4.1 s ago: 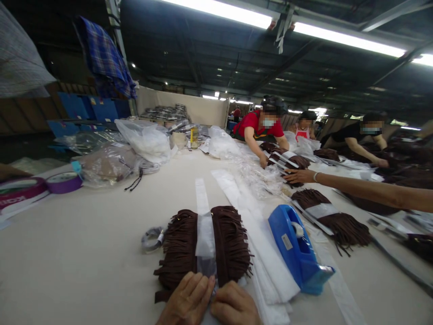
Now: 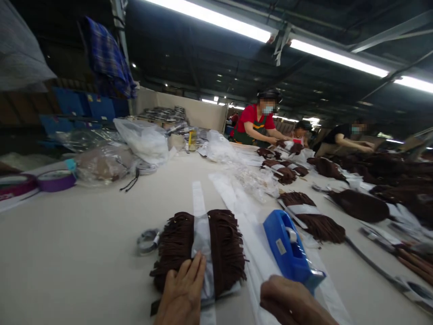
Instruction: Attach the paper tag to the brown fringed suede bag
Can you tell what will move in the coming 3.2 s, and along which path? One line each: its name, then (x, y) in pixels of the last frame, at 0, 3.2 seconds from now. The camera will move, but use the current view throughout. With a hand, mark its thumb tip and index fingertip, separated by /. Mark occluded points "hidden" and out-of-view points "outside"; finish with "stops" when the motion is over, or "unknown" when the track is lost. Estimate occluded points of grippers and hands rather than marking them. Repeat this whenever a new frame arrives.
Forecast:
white tissue wrapping strip: (202, 246) (201, 229)
left hand: (183, 292)/(203, 259) (214, 245)/(208, 225)
right hand: (250, 294)/(256, 310) (218, 258)/(208, 249)

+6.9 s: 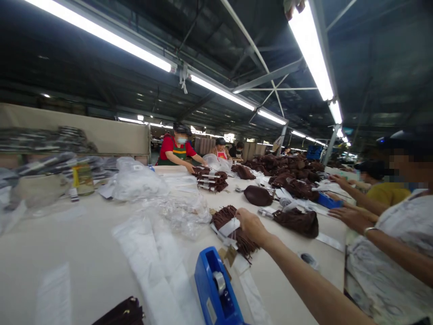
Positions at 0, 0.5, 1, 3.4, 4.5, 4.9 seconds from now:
brown fringed suede bag: (122, 315) (122, 315) (122, 315) outside outside outside
paper tag with string: (230, 255) (234, 263) outside hidden outside outside
right hand: (242, 221)/(238, 222) (236, 214)/(233, 219) outside outside outside outside

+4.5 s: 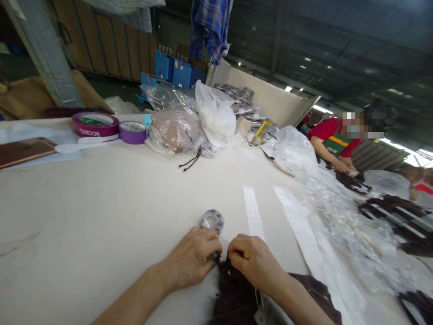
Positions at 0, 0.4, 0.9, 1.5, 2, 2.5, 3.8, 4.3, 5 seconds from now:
brown fringed suede bag: (271, 302) (270, 299) (264, 302) (264, 302) (264, 302) (265, 302) (259, 307) (259, 305) (256, 304)
left hand: (209, 257)/(220, 257) (210, 259)/(218, 257) (228, 244)/(229, 248) (227, 245)/(224, 256) (223, 234)/(215, 252) (214, 250)/(225, 243) (210, 246)/(212, 258) (212, 248)/(212, 256) (215, 246)/(212, 255)
right hand: (235, 255)/(226, 262) (232, 249)/(226, 256) (232, 242)/(232, 253) (231, 248)/(232, 261) (225, 246)/(222, 251) (229, 243)/(229, 252) (227, 250)/(224, 259) (220, 253)/(223, 262) (221, 257)/(223, 263)

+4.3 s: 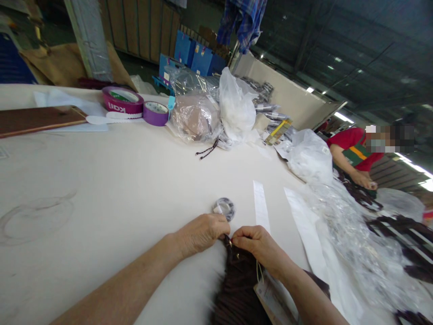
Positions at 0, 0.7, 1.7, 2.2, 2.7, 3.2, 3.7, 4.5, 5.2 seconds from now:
brown fringed suede bag: (264, 293) (262, 292) (265, 299) (266, 299) (266, 297) (267, 300) (268, 302) (273, 304) (270, 305)
paper tag with string: (269, 299) (270, 296) (267, 294) (268, 297) (267, 298) (263, 300) (258, 303) (260, 290) (262, 288)
left hand: (222, 235)/(222, 242) (225, 234)/(222, 241) (220, 242)/(222, 244) (223, 243)/(226, 250) (218, 246)/(222, 250) (221, 240)/(222, 248) (221, 245)/(223, 250) (205, 231)/(204, 239) (207, 235)/(217, 213)
right hand: (232, 241)/(233, 249) (233, 244)/(233, 250) (230, 243)/(232, 248) (231, 244)/(232, 249) (233, 245)/(229, 245) (232, 241)/(227, 247) (226, 239)/(226, 247) (225, 240)/(220, 237) (227, 235)/(223, 239)

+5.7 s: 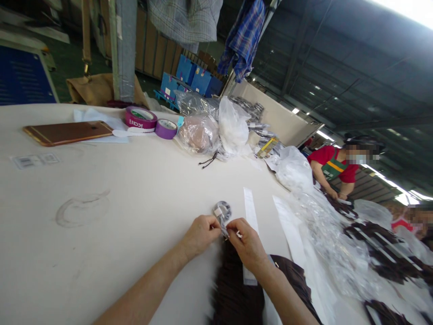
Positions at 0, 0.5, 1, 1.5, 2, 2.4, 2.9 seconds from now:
brown fringed suede bag: (262, 289) (262, 289) (262, 289) (262, 289) (262, 299) (258, 296) (251, 291)
paper tag with string: (251, 273) (249, 263) (236, 264) (214, 252) (194, 250) (154, 245) (156, 242)
left hand: (219, 232)/(220, 235) (224, 230)/(221, 230) (225, 231)/(218, 233) (229, 287)/(226, 276) (201, 264)/(203, 253) (142, 262)/(148, 255) (219, 218)/(207, 213)
right hand: (231, 229)/(228, 231) (243, 253)/(243, 245) (235, 252)/(235, 255) (217, 245)/(225, 248) (227, 249)/(223, 244) (231, 249)/(228, 233) (241, 262)/(235, 243)

